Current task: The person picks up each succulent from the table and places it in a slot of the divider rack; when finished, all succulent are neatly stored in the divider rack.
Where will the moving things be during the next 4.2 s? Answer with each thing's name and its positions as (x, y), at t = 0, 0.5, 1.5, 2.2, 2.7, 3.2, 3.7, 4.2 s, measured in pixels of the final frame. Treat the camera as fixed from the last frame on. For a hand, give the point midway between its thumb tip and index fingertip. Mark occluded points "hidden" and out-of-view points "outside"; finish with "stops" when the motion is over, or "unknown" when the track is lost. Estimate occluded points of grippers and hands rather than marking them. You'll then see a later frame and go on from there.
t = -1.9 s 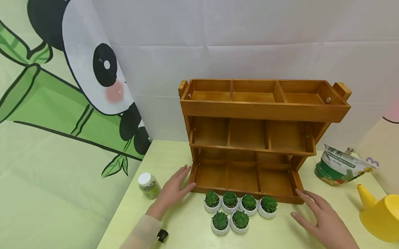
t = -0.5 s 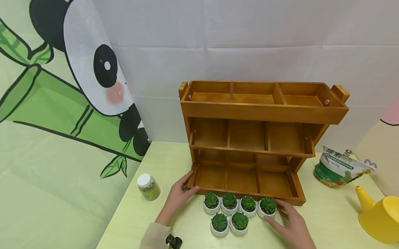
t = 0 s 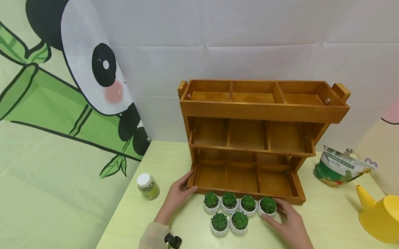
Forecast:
succulent in white pot: (267, 207) (268, 207) (267, 207) (268, 206) (270, 204) (274, 199) (277, 190) (279, 181)
right hand: (260, 205) (260, 205) (260, 206) (262, 205) (264, 203) (267, 198) (271, 190) (272, 181)

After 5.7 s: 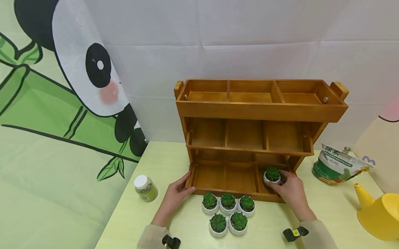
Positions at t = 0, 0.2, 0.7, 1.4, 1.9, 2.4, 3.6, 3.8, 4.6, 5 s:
right hand: (266, 177) (266, 177) (266, 178) (266, 178) (268, 177) (271, 180) (253, 206) (249, 213) (237, 224) (232, 225)

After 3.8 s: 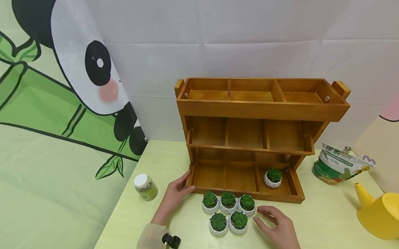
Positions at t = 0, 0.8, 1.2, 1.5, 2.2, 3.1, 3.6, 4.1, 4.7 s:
succulent in white pot: (238, 222) (238, 222) (237, 223) (236, 224) (236, 224) (237, 224) (238, 222) (240, 215) (242, 195)
right hand: (249, 213) (237, 223) (232, 224) (229, 223) (228, 223) (228, 221) (231, 220) (233, 213) (235, 194)

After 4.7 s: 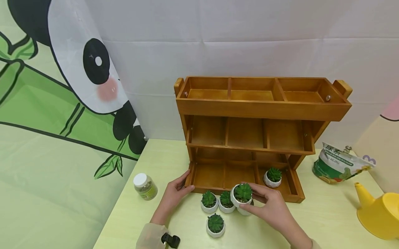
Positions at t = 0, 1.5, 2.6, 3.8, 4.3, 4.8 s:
succulent in white pot: (242, 194) (240, 173) (238, 175) (241, 176) stops
right hand: (235, 194) (235, 173) (232, 174) (236, 171) (238, 172) (239, 179)

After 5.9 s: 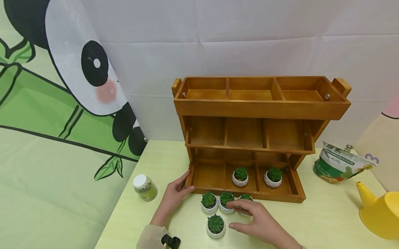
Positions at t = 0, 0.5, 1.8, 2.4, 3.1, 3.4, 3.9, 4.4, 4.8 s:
succulent in white pot: (216, 225) (216, 225) (215, 225) (215, 225) (214, 227) (214, 227) (213, 224) (212, 211) (212, 197)
right hand: (222, 213) (218, 220) (207, 223) (207, 223) (207, 225) (206, 225) (205, 221) (205, 209) (205, 197)

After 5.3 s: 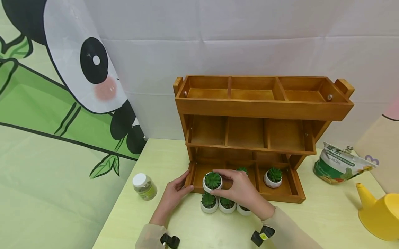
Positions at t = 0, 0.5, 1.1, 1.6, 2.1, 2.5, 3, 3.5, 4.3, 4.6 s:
succulent in white pot: (213, 183) (210, 171) (206, 169) (206, 170) (205, 171) (205, 171) (207, 171) stops
right hand: (206, 181) (203, 171) (199, 168) (199, 170) (199, 171) (199, 170) (200, 171) (201, 171) (204, 170) (206, 170)

